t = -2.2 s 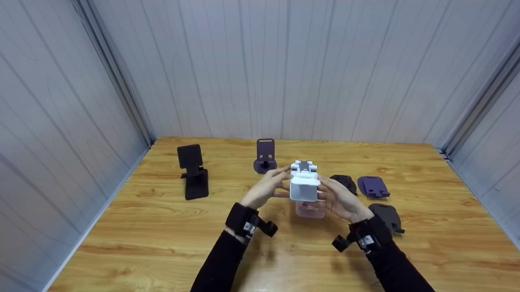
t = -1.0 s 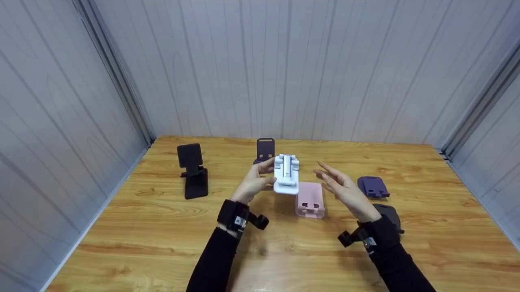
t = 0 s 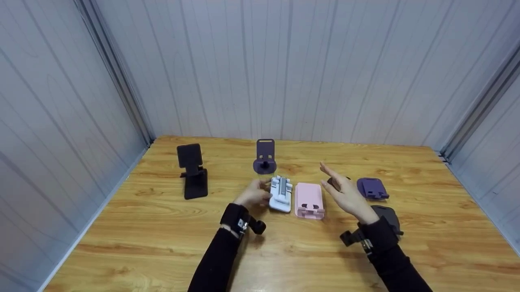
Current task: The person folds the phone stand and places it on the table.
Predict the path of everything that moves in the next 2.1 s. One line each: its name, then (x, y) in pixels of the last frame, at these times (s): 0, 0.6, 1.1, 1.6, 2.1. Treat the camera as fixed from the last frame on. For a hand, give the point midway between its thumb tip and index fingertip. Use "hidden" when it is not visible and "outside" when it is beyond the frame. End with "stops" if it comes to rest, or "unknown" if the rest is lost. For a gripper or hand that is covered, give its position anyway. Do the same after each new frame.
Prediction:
left hand: (270, 187) (269, 187) (271, 181) (284, 173) (279, 166)

